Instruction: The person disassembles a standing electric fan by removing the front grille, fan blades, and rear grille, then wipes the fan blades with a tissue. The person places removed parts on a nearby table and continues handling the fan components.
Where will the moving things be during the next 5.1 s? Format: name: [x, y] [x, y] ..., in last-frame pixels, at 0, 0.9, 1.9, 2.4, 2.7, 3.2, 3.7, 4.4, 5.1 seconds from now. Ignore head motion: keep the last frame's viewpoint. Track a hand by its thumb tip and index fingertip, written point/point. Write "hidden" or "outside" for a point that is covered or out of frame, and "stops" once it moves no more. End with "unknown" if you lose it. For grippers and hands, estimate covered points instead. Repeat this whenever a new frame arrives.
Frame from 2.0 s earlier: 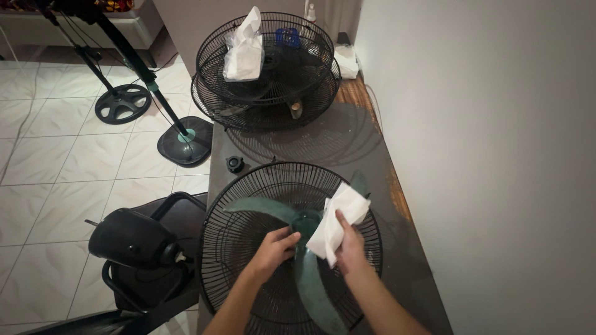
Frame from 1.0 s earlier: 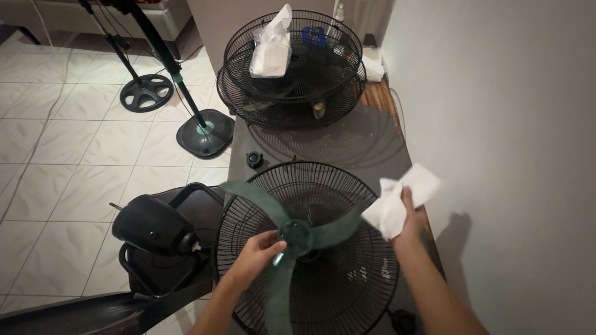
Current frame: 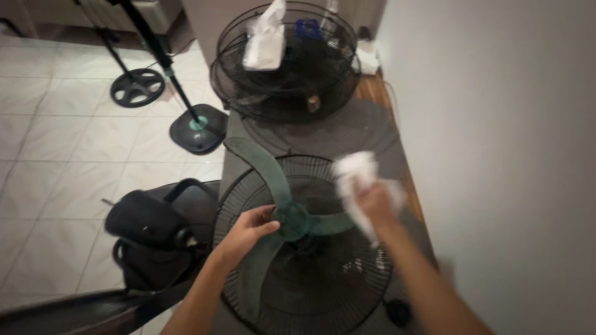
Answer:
green three-blade fan propeller: [292, 221] [285, 222] [331, 239] [330, 244] [334, 225] [319, 217] [293, 218] [289, 221] [283, 223]
white wiping tissue: [365, 191] [379, 209] [344, 182] [339, 194] [357, 164] [372, 195] [377, 175] [359, 200] [318, 202]
left hand: [278, 223]/[278, 211] [269, 225]/[273, 213] [323, 239]/[320, 220] [321, 248]/[320, 231] [325, 220]/[322, 202] [328, 222]/[323, 217] [302, 220]/[299, 220] [296, 227]/[292, 218] [289, 226]/[285, 220]
right hand: [356, 187]/[362, 209] [367, 180]/[361, 201] [364, 152]/[353, 166] [374, 127]/[352, 131] [374, 131]/[353, 137] [372, 162]/[353, 171] [369, 170]/[363, 183] [362, 196]/[372, 214] [317, 197]/[327, 217]

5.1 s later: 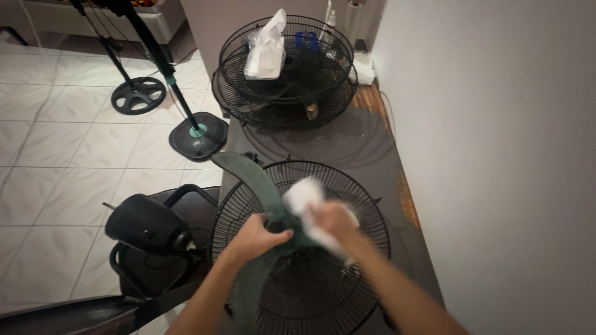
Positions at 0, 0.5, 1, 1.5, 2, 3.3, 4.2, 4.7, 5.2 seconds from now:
green three-blade fan propeller: [281, 231] [261, 239] [288, 240] [282, 238] [317, 223] [281, 236] [282, 225] [251, 232] [281, 237]
white wiping tissue: [315, 209] [387, 201] [366, 209] [392, 183] [339, 193] [326, 229] [338, 220] [380, 198] [330, 219]
left hand: [287, 233]/[283, 228] [271, 238]/[263, 230] [288, 232]/[297, 238] [288, 243]/[288, 235] [317, 241]/[300, 197] [290, 242]/[284, 235] [287, 224]/[285, 225] [262, 231]/[254, 230] [294, 243]/[286, 232]
right hand: [314, 205]/[324, 224] [383, 179]/[378, 194] [353, 176]/[343, 170] [401, 149]/[377, 143] [356, 163]/[335, 180] [310, 229]/[328, 238] [341, 184]/[329, 200] [400, 164]/[383, 181] [323, 219]/[337, 226]

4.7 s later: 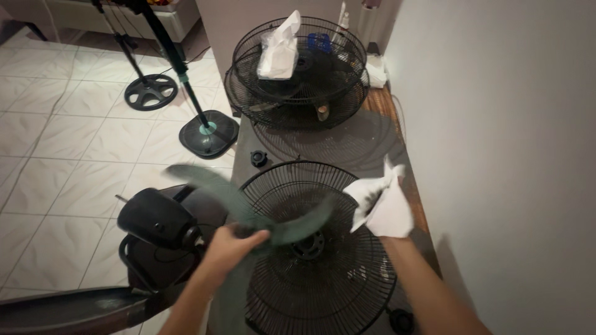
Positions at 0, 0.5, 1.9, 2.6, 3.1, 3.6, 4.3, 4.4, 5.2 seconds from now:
green three-blade fan propeller: [253, 234] [283, 239] [239, 220] [248, 229] [259, 236] [270, 237] [297, 242] [301, 240] [306, 239]
white wiping tissue: [382, 202] [333, 222] [379, 224] [385, 214] [402, 207] [425, 266] [417, 259] [412, 257] [417, 268]
left hand: [264, 233]/[256, 232] [296, 245]/[288, 234] [245, 218]/[244, 221] [253, 225]/[249, 227] [266, 233]/[258, 238] [277, 235]/[269, 239] [299, 236]/[298, 244] [301, 235]/[298, 244] [299, 242]/[291, 241]
right hand: [402, 168]/[384, 185] [324, 221]/[338, 229] [372, 200]/[361, 215] [382, 187]/[364, 183] [396, 200]/[393, 198] [428, 256]/[428, 251] [420, 267]/[423, 247] [411, 263]/[421, 244] [336, 255]/[337, 236]

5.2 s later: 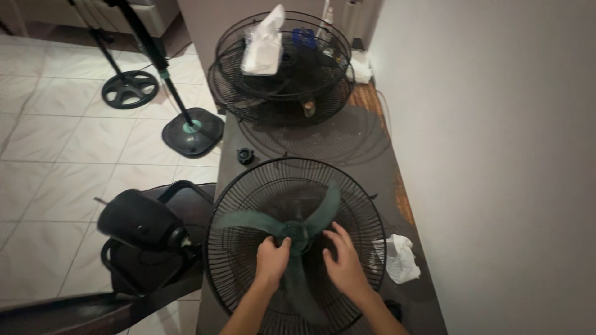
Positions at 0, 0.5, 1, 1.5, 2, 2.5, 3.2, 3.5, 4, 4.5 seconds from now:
green three-blade fan propeller: [294, 236] [298, 238] [298, 238] [298, 238] [316, 239] [181, 217] outside outside outside outside
round black wire fan grille: [297, 245] [297, 245] [297, 245] [297, 245] [318, 250] [176, 249] outside outside outside outside
left hand: [288, 239]/[280, 238] [247, 234]/[246, 246] [251, 243]/[245, 237] [244, 243]/[230, 229] [236, 240]/[235, 234] [62, 249]/[67, 250] outside outside outside outside
right hand: [325, 251]/[326, 231] [319, 249]/[337, 217] [327, 254]/[332, 239] [369, 250]/[397, 231] [403, 244]/[399, 242] [329, 169]/[324, 171] [58, 219]/[63, 217] [21, 218]/[32, 216] outside outside/[3, 178]

